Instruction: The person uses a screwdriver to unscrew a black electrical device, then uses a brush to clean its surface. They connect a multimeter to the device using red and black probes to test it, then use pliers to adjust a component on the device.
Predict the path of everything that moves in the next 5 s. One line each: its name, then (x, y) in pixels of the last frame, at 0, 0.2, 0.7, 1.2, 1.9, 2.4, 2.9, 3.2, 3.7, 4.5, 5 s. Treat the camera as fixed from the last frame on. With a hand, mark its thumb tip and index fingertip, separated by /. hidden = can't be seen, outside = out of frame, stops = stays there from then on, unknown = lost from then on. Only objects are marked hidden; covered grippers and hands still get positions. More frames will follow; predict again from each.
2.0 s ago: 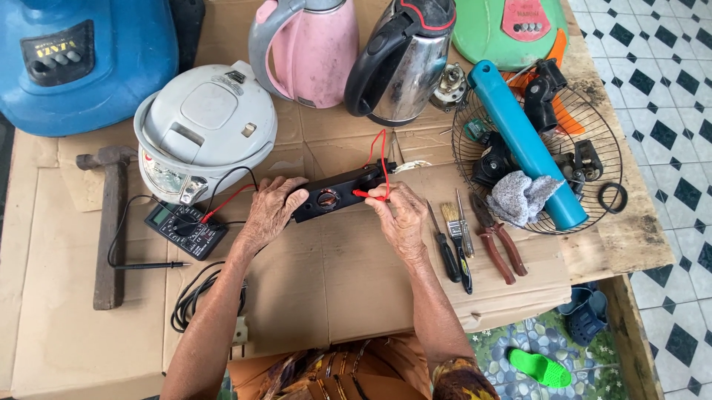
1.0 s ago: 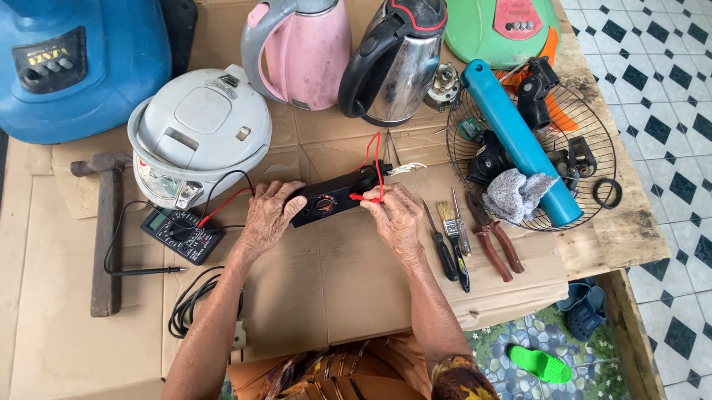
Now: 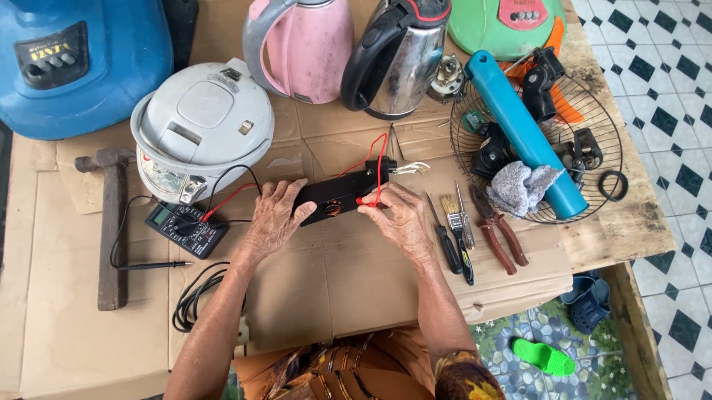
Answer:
black fan neck housing: (333, 198) (338, 199) (351, 223) (357, 241) (359, 242) (359, 246) (351, 246) (349, 254) stops
red multimeter probe: (368, 202) (372, 207) (394, 196) (407, 211) (413, 229) (408, 227) (398, 226) (404, 230) (405, 236) (388, 235) (391, 242)
left hand: (311, 203)/(304, 183) (317, 212)/(310, 186) (327, 255)/(326, 210) (318, 257)/(334, 231) (320, 257)/(337, 232) (329, 268)/(322, 233) (321, 270)/(315, 239) (322, 278)/(318, 245) (322, 278)/(320, 245) (324, 275)/(327, 240) (342, 272)/(332, 230)
right hand: (359, 206)/(364, 202) (364, 210)/(369, 207) (387, 193)/(393, 191) (399, 206)/(407, 206) (401, 228)/(406, 226) (399, 232)/(405, 232) (389, 233)/(398, 234) (392, 237)/(400, 240) (395, 241)/(402, 245) (385, 242)/(391, 246) (383, 247)/(391, 250)

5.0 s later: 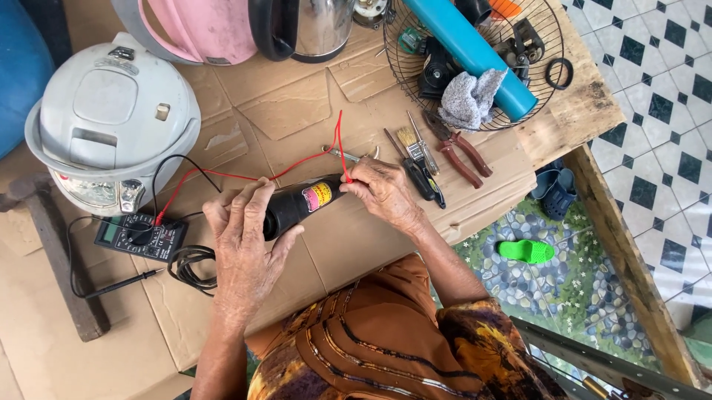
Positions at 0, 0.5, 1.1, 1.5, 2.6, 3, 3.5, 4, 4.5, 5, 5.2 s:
black fan neck housing: (309, 201) (312, 205) (303, 214) (299, 215) (304, 207) (307, 207) (324, 187) (330, 180) (330, 176) (321, 211) (320, 210)
red multimeter probe: (347, 179) (380, 167) (377, 171) (373, 168) (333, 206) (307, 241) (282, 261) (281, 251) (282, 242) (330, 221) (326, 228)
left hand: (301, 224)/(273, 183) (306, 236)/(279, 196) (289, 257)/(271, 231) (285, 257)/(265, 231) (304, 242)/(266, 207) (321, 239)/(271, 194) (308, 222)/(270, 181) (305, 219)/(274, 187) (310, 223)/(284, 200) (331, 219)/(311, 198) (330, 222)/(315, 200)
right hand: (340, 187)/(350, 187) (369, 173)/(374, 171) (366, 178)/(369, 170) (364, 175)/(367, 167) (346, 193)/(343, 192) (312, 253)/(312, 243) (277, 255)/(286, 259) (277, 252)/(289, 246) (276, 244)/(293, 240) (326, 239)/(324, 225) (322, 243)/(319, 235)

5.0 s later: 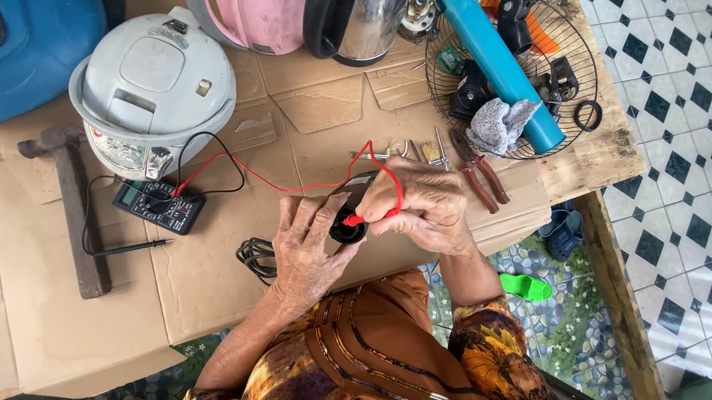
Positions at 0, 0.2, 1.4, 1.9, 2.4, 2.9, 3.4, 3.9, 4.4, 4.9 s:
black fan neck housing: (350, 209) (349, 208) (334, 188) (347, 186) stops
red multimeter probe: (367, 218) (363, 224) (365, 215) (402, 219) (384, 224) (397, 232) (369, 243) (368, 242) (386, 247) (376, 243)
left hand: (358, 219)/(344, 195) (356, 221)/(348, 197) (341, 206)/(335, 190) (361, 208)/(355, 190) (374, 210)/(366, 187) (376, 213)/(371, 188) (372, 207)/(365, 185) (367, 208)/(363, 181) (368, 209)/(363, 187) (374, 210)/(361, 187)
right hand: (362, 234)/(360, 221) (358, 237)/(355, 230) (369, 225)/(367, 213) (420, 231)/(414, 217) (393, 244)/(386, 236) (403, 251)/(399, 241) (383, 258)/(359, 263) (372, 256)/(362, 263) (389, 270)/(391, 259) (371, 259)/(377, 256)

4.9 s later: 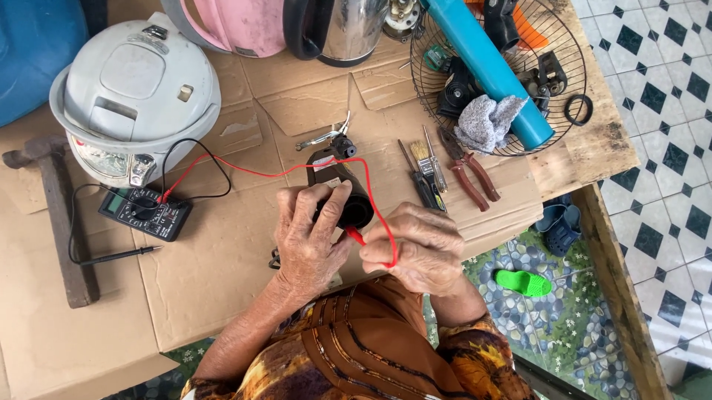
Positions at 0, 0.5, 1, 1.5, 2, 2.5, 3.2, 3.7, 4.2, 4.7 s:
black fan neck housing: (339, 183) (337, 182) (332, 184) (336, 185) (335, 185) (329, 188) (277, 182) (297, 170) (313, 171) (315, 172)
red multimeter probe: (363, 241) (344, 236) (387, 233) (370, 235) (358, 239) (343, 245) (381, 164) (389, 151) (391, 146) (378, 147)
coiled black power cord with plug: (275, 259) hidden hidden hidden hidden hidden (279, 264) (266, 264) (281, 240) (309, 241)
left hand: (364, 209)/(349, 186) (351, 205)/(347, 181) (352, 202)/(336, 183) (355, 205)/(341, 185) (349, 209)/(336, 188) (340, 212)/(327, 187) (253, 196)/(213, 173) (230, 179)/(232, 182) (264, 166)/(259, 169) (340, 253)/(330, 218)
right hand: (358, 258)/(364, 254) (340, 259)/(338, 254) (397, 252)/(396, 242) (376, 248)/(372, 246) (371, 247)/(359, 247) (348, 256)/(342, 254) (399, 157)/(404, 152) (412, 143)/(417, 143) (395, 138)/(401, 139) (374, 144)/(381, 140)

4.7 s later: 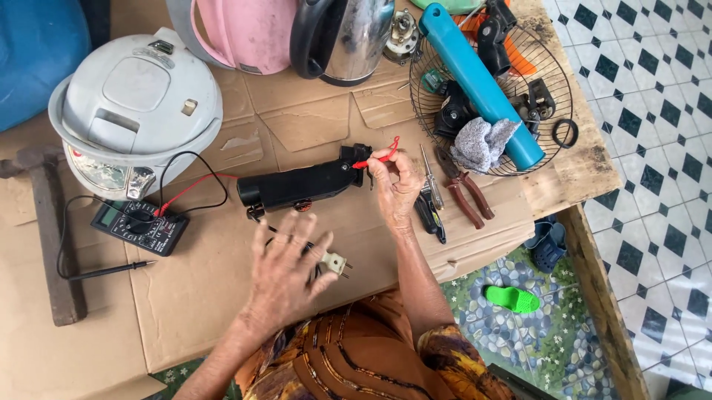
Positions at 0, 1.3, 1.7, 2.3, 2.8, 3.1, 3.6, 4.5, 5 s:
black fan neck housing: (303, 184) (303, 184) (297, 184) (311, 209) (281, 214) stops
red multimeter probe: (372, 161) (375, 119) (429, 156) (398, 56) (194, 157) (167, 160) (230, 92) (245, 134) (245, 134)
black multimeter probe: (115, 269) (115, 269) (115, 269) (115, 269) (115, 269) (115, 269) (115, 269) (107, 293) (297, 230)
black digital multimeter: (140, 224) (140, 224) (140, 224) (140, 224) (140, 224) (140, 224) (127, 231) (116, 235) (116, 235)
coiled black power cord with plug: (304, 256) (159, 299) stops
left hand: (334, 266)/(324, 232) (270, 233)/(254, 219) (316, 206)/(297, 157) (315, 212)/(323, 178) (283, 189)/(270, 159) (174, 207)/(171, 193) (144, 221)/(138, 211) (77, 168)/(79, 148) (63, 162)/(44, 147)
right hand: (368, 158)/(374, 155) (392, 107)/(388, 104) (419, 119)/(419, 126) (406, 17)/(398, 25) (166, 134)/(180, 134) (157, 136)/(169, 140) (236, 91)/(241, 98) (160, 278)/(116, 232) (247, 188)/(237, 193)

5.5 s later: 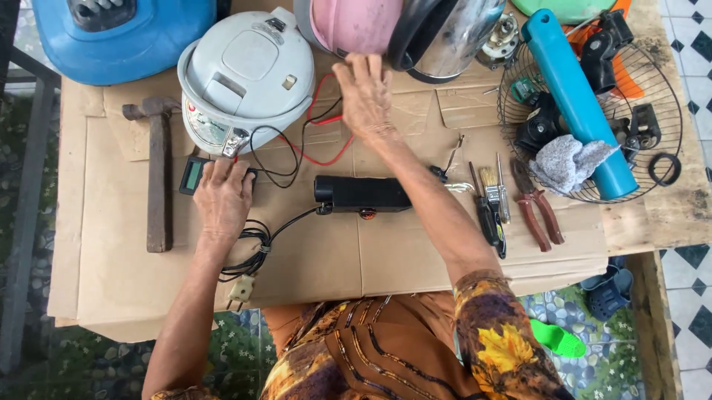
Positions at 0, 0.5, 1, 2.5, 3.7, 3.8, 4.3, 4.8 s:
black multimeter probe: (346, 101) (363, 92) (373, 119) stops
black digital multimeter: (217, 181) (213, 178) (204, 178) (193, 193) stops
white rice cooker: (247, 81) (247, 81) (247, 81) (239, 59) (245, 68) stops
pink electric kettle: (352, 26) (352, 26) (352, 26) outside outside stops
steel kettle with black handle: (445, 37) (445, 37) (445, 37) (445, 37) (444, 6) (450, 5) outside outside
left hand: (248, 175)/(245, 162) (242, 165)/(240, 171) (232, 175)/(234, 178) (201, 86)/(179, 72) (331, 132)/(331, 84) (345, 102)/(353, 51) (343, 64)/(341, 22) (345, 91)/(354, 37)
right hand: (347, 75)/(339, 67) (357, 96)/(350, 92) (318, 149)/(309, 146) outside (433, 57)/outside (443, 50)/outside (449, 35)/outside (443, 38)/outside

